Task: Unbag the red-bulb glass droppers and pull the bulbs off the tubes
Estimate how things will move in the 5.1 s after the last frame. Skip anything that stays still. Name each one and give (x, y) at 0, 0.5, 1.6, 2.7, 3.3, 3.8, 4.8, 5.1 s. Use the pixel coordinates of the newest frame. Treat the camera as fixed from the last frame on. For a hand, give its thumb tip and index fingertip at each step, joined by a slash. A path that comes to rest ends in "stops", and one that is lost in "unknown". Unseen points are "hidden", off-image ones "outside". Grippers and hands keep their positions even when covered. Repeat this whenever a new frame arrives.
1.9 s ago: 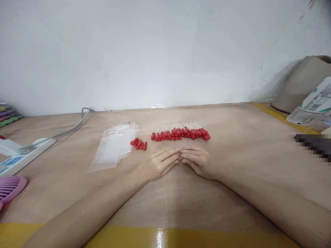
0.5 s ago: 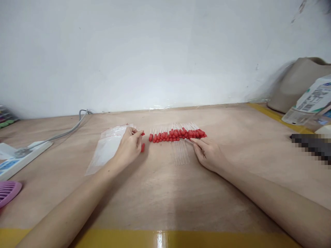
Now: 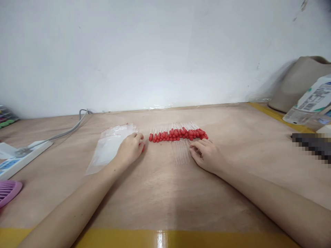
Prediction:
red rubber bulb: (151, 138) (151, 138) (152, 138) (173, 158) (176, 160) (174, 163) (172, 162) (146, 134)
clear glass tube: (152, 130) (152, 130) (153, 131) (180, 157) (181, 159) (181, 163) (181, 162) (190, 142)
left hand: (142, 142)/(143, 140) (144, 140)/(142, 143) (155, 135)/(151, 136) (177, 161)/(180, 152) (176, 164)/(179, 158) (176, 165)/(178, 164) (170, 163)/(174, 163) (147, 136)/(150, 133)
right hand: (193, 149)/(192, 149) (185, 157)/(188, 151) (188, 152)/(190, 151) (184, 159)/(181, 156) (182, 162)/(180, 161) (183, 165)/(183, 165) (189, 164)/(183, 163) (195, 145)/(192, 142)

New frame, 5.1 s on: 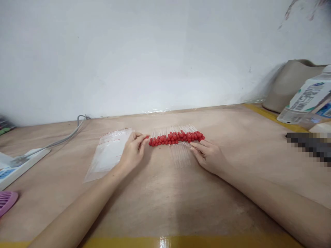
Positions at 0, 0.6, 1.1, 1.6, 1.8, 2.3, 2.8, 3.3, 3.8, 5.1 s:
red rubber bulb: (145, 138) (130, 143) (126, 141) hidden hidden hidden hidden hidden hidden hidden
red rubber bulb: (151, 142) (151, 142) (151, 142) (151, 142) (151, 142) (150, 141) (142, 146) (170, 159) (172, 162) (172, 168)
clear glass tube: hidden hidden (153, 134) (153, 134) (153, 134) (153, 134) (152, 138) (181, 158) (178, 161) (178, 168)
left hand: (146, 140)/(149, 137) (138, 145)/(134, 144) (135, 142)/(131, 144) (136, 142)/(135, 145) (139, 141)/(137, 144) (158, 141)/(152, 145) (145, 149)/(143, 148) (167, 161)/(166, 159) (173, 165)/(177, 160) (171, 171)/(176, 167)
right hand: (194, 148)/(190, 145) (195, 149)/(194, 151) (187, 156)/(188, 152) (186, 159)/(188, 154) (186, 158)/(187, 152) (187, 156)/(188, 153) (190, 152)/(187, 142) (185, 159)/(182, 158) (180, 166)/(175, 159) (183, 169)/(181, 169)

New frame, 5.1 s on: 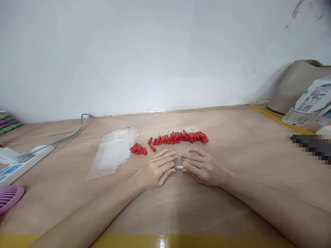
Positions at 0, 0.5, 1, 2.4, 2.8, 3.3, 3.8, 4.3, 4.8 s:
red rubber bulb: (174, 167) (164, 157) (138, 139) hidden hidden hidden hidden hidden hidden
clear glass tube: (180, 167) (183, 162) (189, 143) hidden hidden hidden hidden hidden hidden
red rubber bulb: (150, 141) (150, 141) (150, 141) (150, 141) (150, 141) (150, 141) (170, 159) (173, 162) (173, 163)
clear glass tube: (154, 133) (154, 133) (154, 133) (154, 133) (153, 133) (159, 133) (180, 159) (179, 161) (178, 163)
left hand: (173, 170)/(178, 167) (164, 162)/(168, 161) (140, 140)/(142, 134) (146, 144)/(145, 145) (151, 140)/(146, 144) (153, 141)/(152, 141) (172, 163)/(171, 156) (176, 164)/(178, 159) (174, 167)/(176, 164)
right hand: (185, 169)/(183, 168) (190, 164)/(185, 162) (196, 148)/(192, 145) (185, 162)/(187, 152) (188, 155)/(189, 152) (192, 151)/(191, 138) (182, 160)/(180, 158) (179, 164)/(176, 158) (181, 166)/(182, 167)

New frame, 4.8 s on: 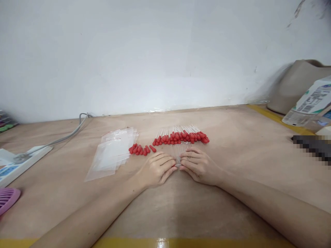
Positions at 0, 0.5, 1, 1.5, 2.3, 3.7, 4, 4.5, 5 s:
red rubber bulb: (174, 166) (170, 166) (141, 138) (141, 146) hidden hidden hidden hidden hidden
clear glass tube: (179, 165) (182, 165) (188, 143) (191, 144) hidden hidden hidden hidden hidden
red rubber bulb: (155, 142) (155, 142) (155, 142) (155, 142) (155, 142) (159, 136) (169, 155) (172, 159) (175, 163)
clear glass tube: hidden (158, 134) (158, 134) (158, 134) (158, 134) (165, 129) (181, 150) (181, 159) (180, 163)
left hand: (175, 168)/(177, 165) (170, 169)/(172, 166) (141, 139)/(144, 133) (146, 148)/(142, 150) (173, 165)/(173, 161) (160, 136)/(157, 139) (165, 157)/(165, 156) (169, 161)/(172, 153) (176, 168)/(180, 160)
right hand: (181, 167)/(183, 168) (189, 165)/(185, 164) (196, 150)/(192, 147) (198, 147)/(195, 147) (190, 156)/(189, 151) (195, 147)/(193, 143) (192, 154)/(193, 136) (185, 162)/(184, 161) (183, 165)/(179, 163)

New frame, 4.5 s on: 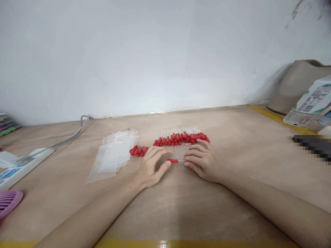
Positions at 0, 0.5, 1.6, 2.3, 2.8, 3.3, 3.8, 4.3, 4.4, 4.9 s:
red rubber bulb: (173, 161) (176, 164) (156, 154) (137, 139) (138, 147) hidden hidden hidden hidden hidden
clear glass tube: (182, 161) (181, 164) (195, 155) (186, 145) (179, 148) hidden hidden hidden hidden hidden
red rubber bulb: hidden hidden hidden (155, 144) (155, 144) (155, 144) (155, 144) (159, 147) (160, 147) (164, 150)
left hand: (170, 162)/(172, 154) (177, 169)/(181, 161) (157, 156)/(160, 156) (138, 140)/(141, 133) (147, 147)/(146, 151) (167, 161)/(164, 158) (171, 172)/(173, 159) (174, 138)/(168, 138) (176, 137)/(170, 138) (159, 152)/(160, 154)
right hand: (186, 163)/(184, 162) (184, 166)/(180, 165) (194, 156)/(189, 154) (190, 148)/(186, 147) (183, 154)/(178, 149) (173, 165)/(173, 155) (174, 175)/(172, 154) (186, 156)/(184, 156) (186, 155)/(185, 156) (188, 154)/(186, 140)

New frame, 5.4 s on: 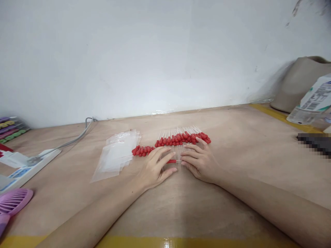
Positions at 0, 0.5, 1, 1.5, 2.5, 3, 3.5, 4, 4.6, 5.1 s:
red rubber bulb: (172, 161) (174, 165) (174, 169) (171, 169) (150, 162) (151, 165) hidden hidden hidden hidden
clear glass tube: (180, 161) (179, 165) (179, 169) (179, 169) (163, 157) hidden hidden hidden hidden hidden
red-bulb glass dropper: hidden hidden hidden hidden hidden (158, 141) (158, 141) (158, 141) (160, 140) (172, 159)
left hand: (173, 168)/(175, 155) (175, 169)/(179, 164) (174, 171)/(177, 169) (171, 171)/(174, 169) (157, 165)/(153, 164) (163, 171)/(154, 167) (163, 158)/(161, 161) (161, 155)/(156, 159) (160, 139)/(159, 145) (163, 166)/(162, 165)
right hand: (184, 162)/(181, 162) (181, 168)/(177, 167) (182, 171)/(180, 170) (188, 171)/(183, 168) (167, 156)/(166, 156) (184, 151)/(184, 154) (193, 151)/(192, 150) (194, 151)/(192, 151) (194, 150)/(193, 150) (188, 161)/(183, 147)

